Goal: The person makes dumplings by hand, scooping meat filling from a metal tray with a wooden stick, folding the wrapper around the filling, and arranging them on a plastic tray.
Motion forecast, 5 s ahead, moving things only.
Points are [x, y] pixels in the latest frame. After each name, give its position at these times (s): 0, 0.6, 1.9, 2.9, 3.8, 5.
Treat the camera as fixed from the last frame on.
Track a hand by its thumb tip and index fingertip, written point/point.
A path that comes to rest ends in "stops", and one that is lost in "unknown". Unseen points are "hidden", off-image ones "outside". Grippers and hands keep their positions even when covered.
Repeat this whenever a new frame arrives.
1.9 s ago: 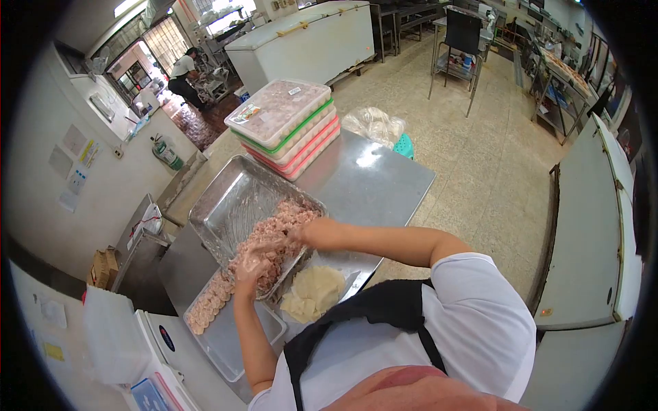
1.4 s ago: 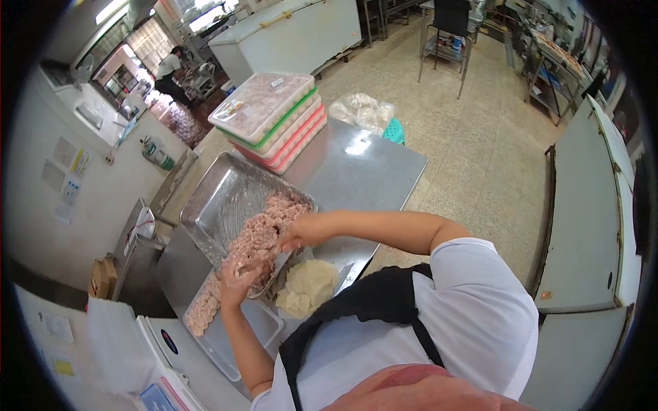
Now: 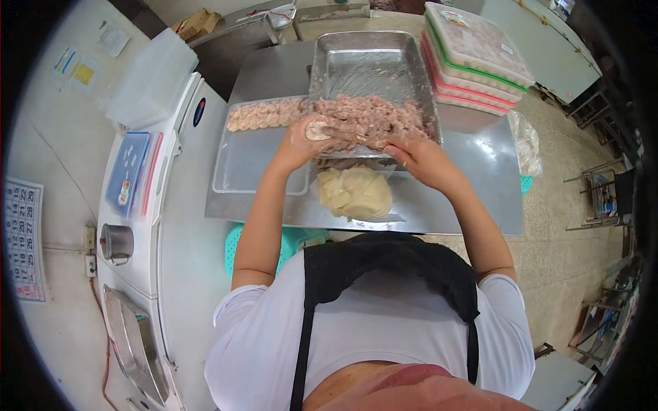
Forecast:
wooden stick: [360, 138] [382, 168] hidden [393, 143] [376, 138] [401, 124]
dumpling with round wrapper: [318, 130] [287, 135] hidden hidden hidden hidden
dumpling with round wrapper: hidden hidden [346, 179] [329, 139] [344, 117] [338, 110]
left hand: [336, 141]/[327, 121] [293, 142]/[283, 118] [350, 173]/[347, 170] [328, 129]/[334, 132] [327, 86]/[356, 96] [357, 127]/[355, 107]
right hand: [392, 149]/[390, 139] [394, 186]/[393, 184] [404, 142]/[407, 142] [405, 138]/[407, 142] [397, 154]/[402, 150] [423, 142]/[423, 140]

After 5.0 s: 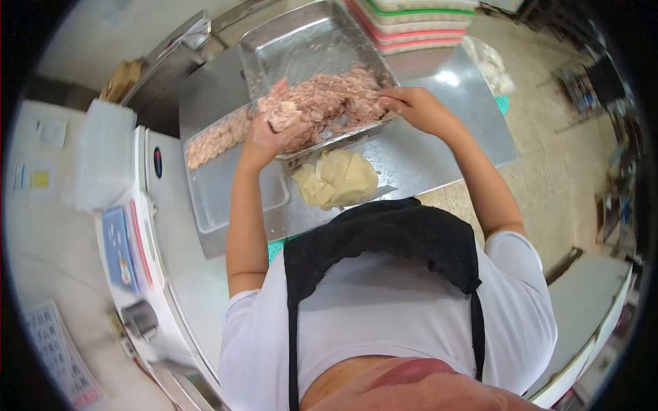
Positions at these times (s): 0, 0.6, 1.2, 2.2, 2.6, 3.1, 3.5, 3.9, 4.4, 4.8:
wooden stick: [355, 96] [359, 101] [313, 135] [390, 143] [367, 118] hidden hidden hidden [301, 117] [309, 114]
dumpling with round wrapper: [282, 111] [308, 109] [267, 144] [246, 141] stops
dumpling with round wrapper: hidden hidden hidden hidden hidden [350, 170] [320, 154] [288, 168] [243, 151] [265, 116]
left hand: [308, 120]/[298, 99] [336, 110]/[319, 101] [295, 143]/[278, 121] [250, 144]/[229, 124] [260, 149]/[248, 131] [360, 168]/[355, 162] [313, 153]/[320, 144] [278, 164]/[275, 158] [236, 145]/[240, 138] [232, 109]/[265, 89]
right hand: [384, 107]/[383, 103] [386, 98]/[381, 94] [355, 123]/[345, 109] [406, 169]/[405, 167] [391, 110]/[403, 109] [379, 106]/[381, 105] [376, 96]/[377, 95] [362, 111]/[365, 109] [310, 114]/[318, 123] [336, 111]/[340, 108]

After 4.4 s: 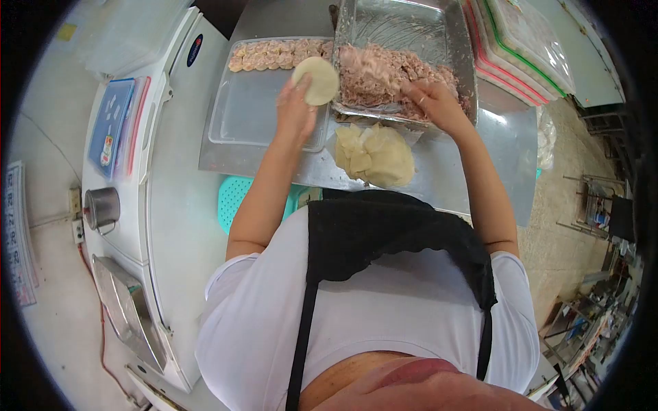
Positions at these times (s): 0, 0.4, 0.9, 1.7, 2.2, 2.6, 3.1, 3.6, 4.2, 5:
wooden stick: [391, 82] [400, 85] [420, 77] [432, 84] [432, 100] [384, 75] [392, 87] [453, 116] hidden hidden
dumpling with round wrapper: [316, 80] [360, 61] [377, 61] [380, 77] [400, 91] [334, 74] [260, 72] [296, 68] [298, 74] [298, 74]
left hand: [309, 70]/[313, 65] [327, 34]/[369, 36] [360, 29]/[381, 35] [414, 87]/[400, 72] [420, 105]/[417, 75] [353, 88]/[349, 61] [272, 83]/[266, 62] [301, 71]/[291, 46] [389, 134]/[387, 127] [382, 135]/[374, 127]
right hand: [403, 86]/[401, 97] [429, 99]/[430, 98] [456, 93]/[453, 83] [466, 96]/[458, 79] [464, 115]/[456, 101] [428, 97]/[426, 84] [414, 115]/[413, 104] [463, 144]/[454, 147] [455, 129]/[457, 130] [438, 119]/[440, 118]

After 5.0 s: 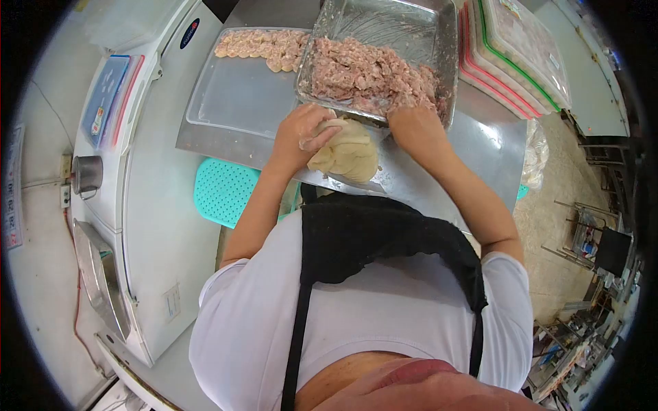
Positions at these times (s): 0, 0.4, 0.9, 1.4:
wooden stick: hidden hidden [352, 53] [383, 72]
dumpling with round wrapper: [329, 129] [267, 91] [332, 57] [335, 56]
left hand: [335, 125]/[327, 117] [262, 83]/[259, 79] [304, 30]/[329, 28] [298, 24]/[340, 30]
right hand: [403, 116]/[407, 116] [366, 109]/[371, 108] [365, 69]/[363, 76] [415, 89]/[421, 82]

